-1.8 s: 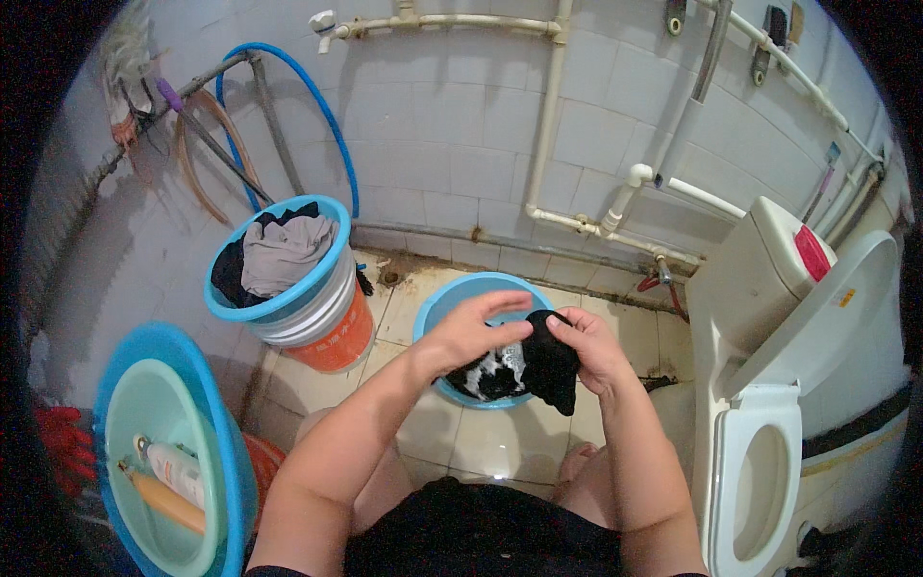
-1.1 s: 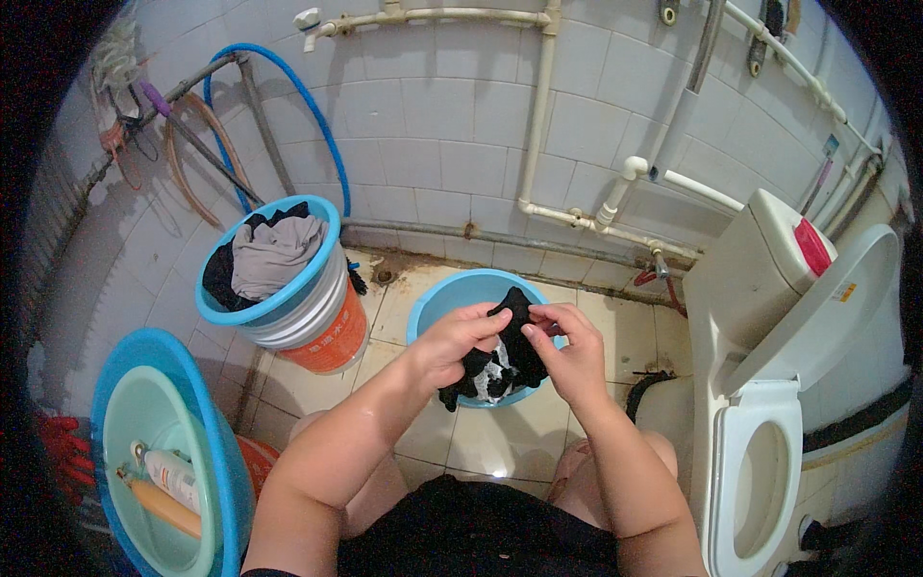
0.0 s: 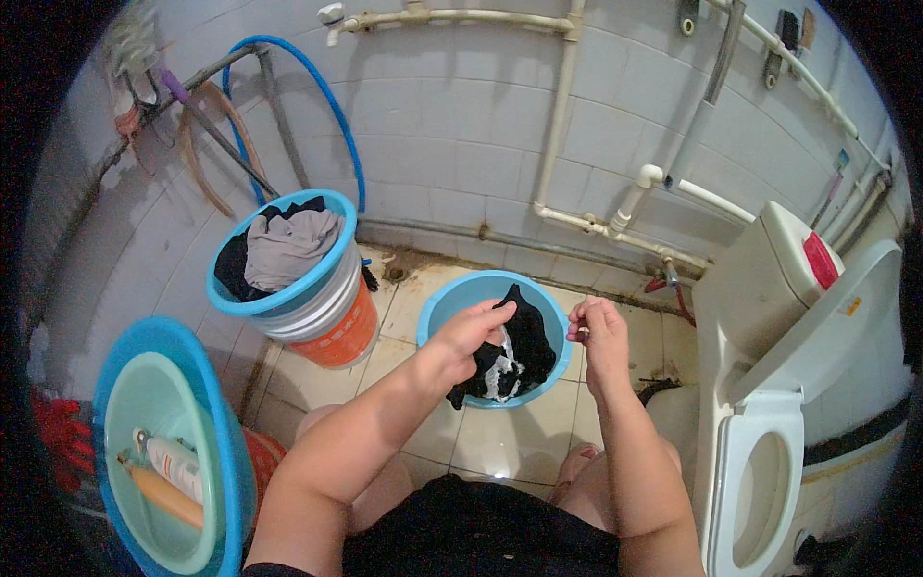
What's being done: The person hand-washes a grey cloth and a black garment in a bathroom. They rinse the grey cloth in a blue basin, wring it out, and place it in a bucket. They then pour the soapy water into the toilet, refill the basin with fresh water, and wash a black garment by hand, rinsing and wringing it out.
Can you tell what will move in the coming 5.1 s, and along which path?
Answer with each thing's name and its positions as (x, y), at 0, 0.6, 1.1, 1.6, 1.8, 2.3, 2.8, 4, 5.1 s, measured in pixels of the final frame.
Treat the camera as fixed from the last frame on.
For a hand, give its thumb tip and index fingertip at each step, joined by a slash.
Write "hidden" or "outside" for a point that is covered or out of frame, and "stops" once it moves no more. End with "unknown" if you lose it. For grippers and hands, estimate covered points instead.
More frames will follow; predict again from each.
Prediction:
black garment with white lace trim: (515, 352) (515, 347) (519, 348) (506, 338) (509, 331) (498, 320) (503, 324) (507, 322) (491, 379)
left hand: (511, 305)/(521, 311) (515, 299)/(522, 302) (507, 299)/(510, 300) (474, 268)/(479, 267) (467, 258)/(469, 262) (434, 243)/(435, 250) (450, 256)/(452, 255) (456, 254)/(457, 249) (509, 288)/(516, 293)
right hand: (588, 301)/(578, 315) (428, 464)/(390, 421) (577, 310)/(581, 281) (543, 339)/(540, 335) (564, 308)/(555, 315) (569, 313)/(568, 312) (577, 300)/(561, 298) (587, 308)/(584, 293) (491, 350)/(497, 332)

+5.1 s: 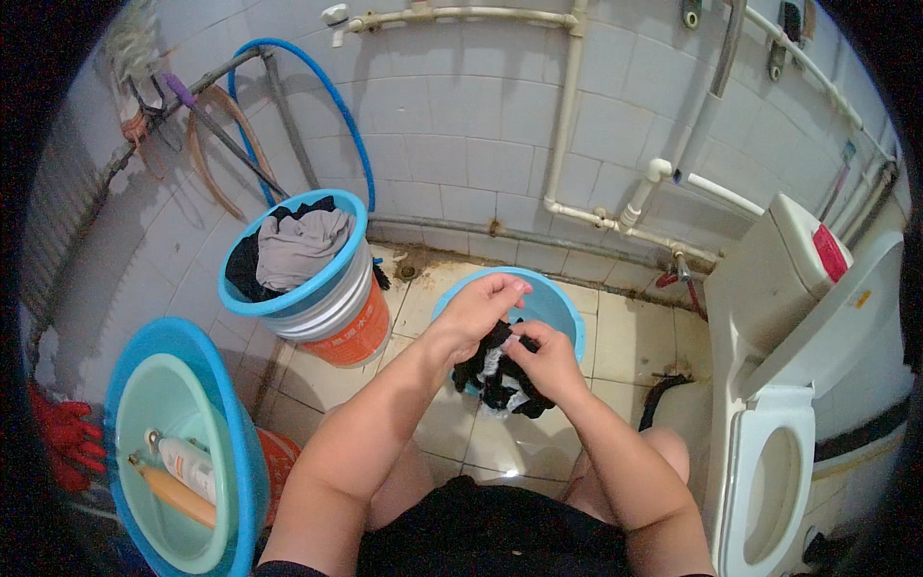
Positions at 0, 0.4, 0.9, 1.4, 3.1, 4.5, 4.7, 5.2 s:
black garment with white lace trim: (503, 375) (524, 360) (552, 345) (538, 337) (540, 345) (503, 325) (504, 325) (533, 335)
left hand: (520, 284)/(527, 289) (529, 340)/(536, 320) (533, 336)/(529, 325) (519, 288)/(520, 282) (494, 255)/(510, 275) (429, 235)/(438, 238) (423, 238)/(433, 236) (467, 270)/(475, 259)
right hand: (503, 346)/(509, 328) (561, 304)/(556, 307) (634, 282)/(625, 284) (617, 285)/(606, 288) (610, 289)/(600, 295) (594, 354)/(587, 311) (593, 345)/(587, 318) (646, 294)/(646, 282)

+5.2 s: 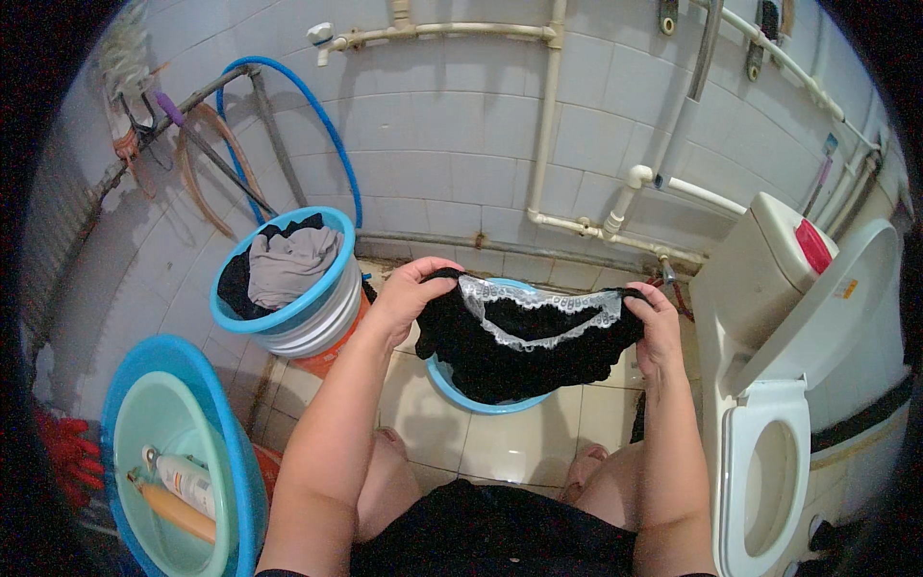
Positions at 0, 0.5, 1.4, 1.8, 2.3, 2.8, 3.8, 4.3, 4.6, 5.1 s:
black garment with white lace trim: (519, 343) (518, 347) (500, 343) (510, 343) (523, 348) (517, 348) (504, 353) (513, 371) (521, 373) (520, 378)
left hand: (452, 283)/(460, 272) (455, 275)/(459, 277) (425, 251)/(434, 259) (442, 263)/(447, 271) (460, 301)/(466, 299) (457, 286)/(459, 286) (443, 291)/(430, 293) (505, 317)/(503, 322) (517, 326)/(512, 315) (518, 349)/(524, 315)
right hand: (629, 298)/(628, 286) (617, 312)/(612, 303) (585, 335)/(586, 320) (614, 302)/(615, 300) (624, 291)/(624, 293) (607, 302)/(611, 302) (591, 324)/(596, 315) (534, 328)/(532, 321) (525, 345)/(523, 325) (537, 362)/(529, 332)

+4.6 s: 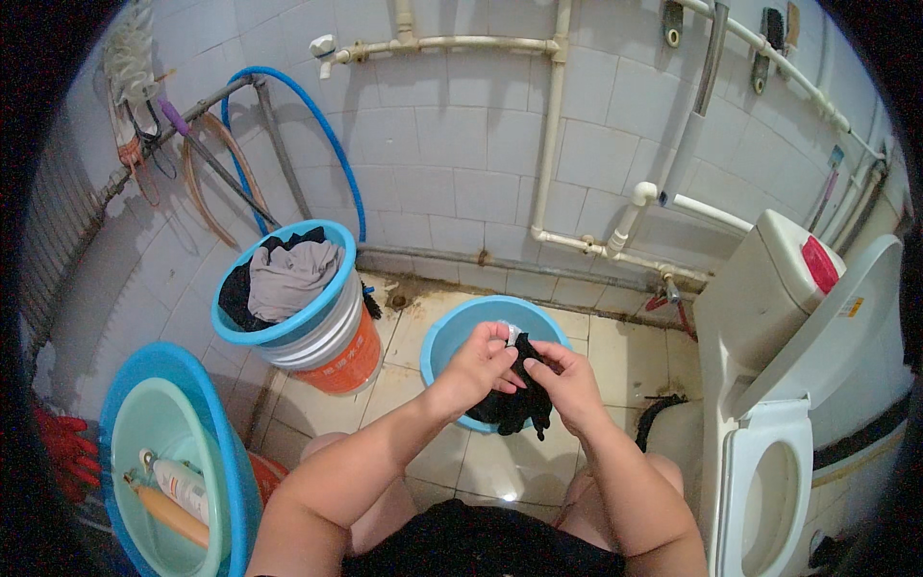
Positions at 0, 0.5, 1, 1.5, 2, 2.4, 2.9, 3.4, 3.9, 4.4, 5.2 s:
black garment with white lace trim: (519, 395) (517, 400) (523, 404) (490, 372) (479, 362) (481, 356) (493, 354) (486, 358) (481, 358) (473, 355) (504, 340)
left hand: (515, 348)/(512, 337) (516, 371)/(523, 337) (534, 382)/(536, 356) (482, 302)/(501, 320) (456, 284)/(479, 298) (436, 273)/(460, 286) (441, 272)/(457, 290) (426, 271)/(453, 283) (423, 268)/(452, 279) (428, 273)/(454, 285) (450, 279)/(452, 310)
right hand: (524, 367)/(523, 347) (536, 385)/(528, 353) (545, 379)/(533, 354) (504, 413)/(520, 350) (506, 396)/(514, 353) (542, 365)/(540, 357) (577, 341)/(573, 332) (539, 371)/(545, 360) (548, 366)/(546, 360) (528, 390)/(517, 377) (605, 315)/(603, 315)

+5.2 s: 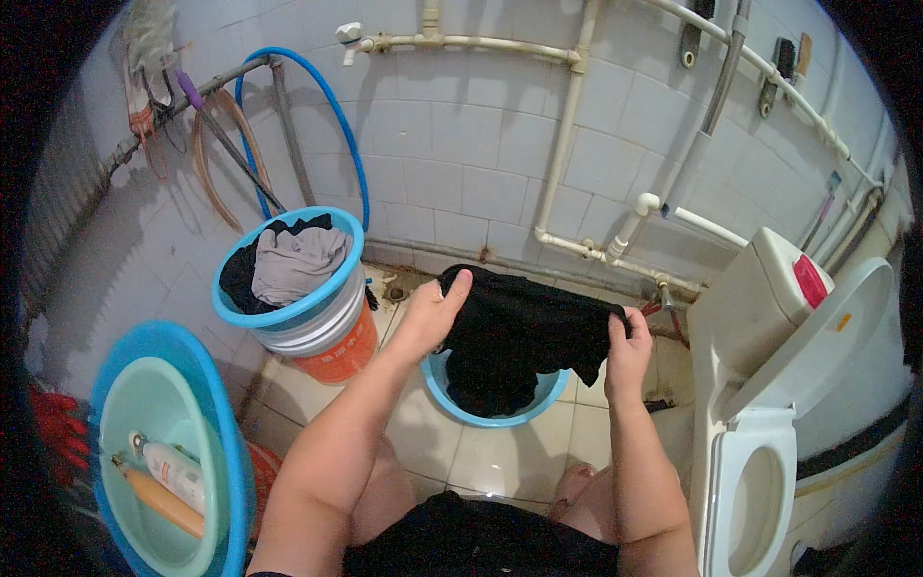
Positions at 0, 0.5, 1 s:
black garment with white lace trim: (512, 335) (521, 358) (546, 343)
left hand: (465, 271)/(463, 303) (537, 319)/(553, 321) (525, 345)/(537, 359)
right hand: (608, 316)/(606, 316) (567, 316)/(548, 311) (596, 304)/(576, 297)

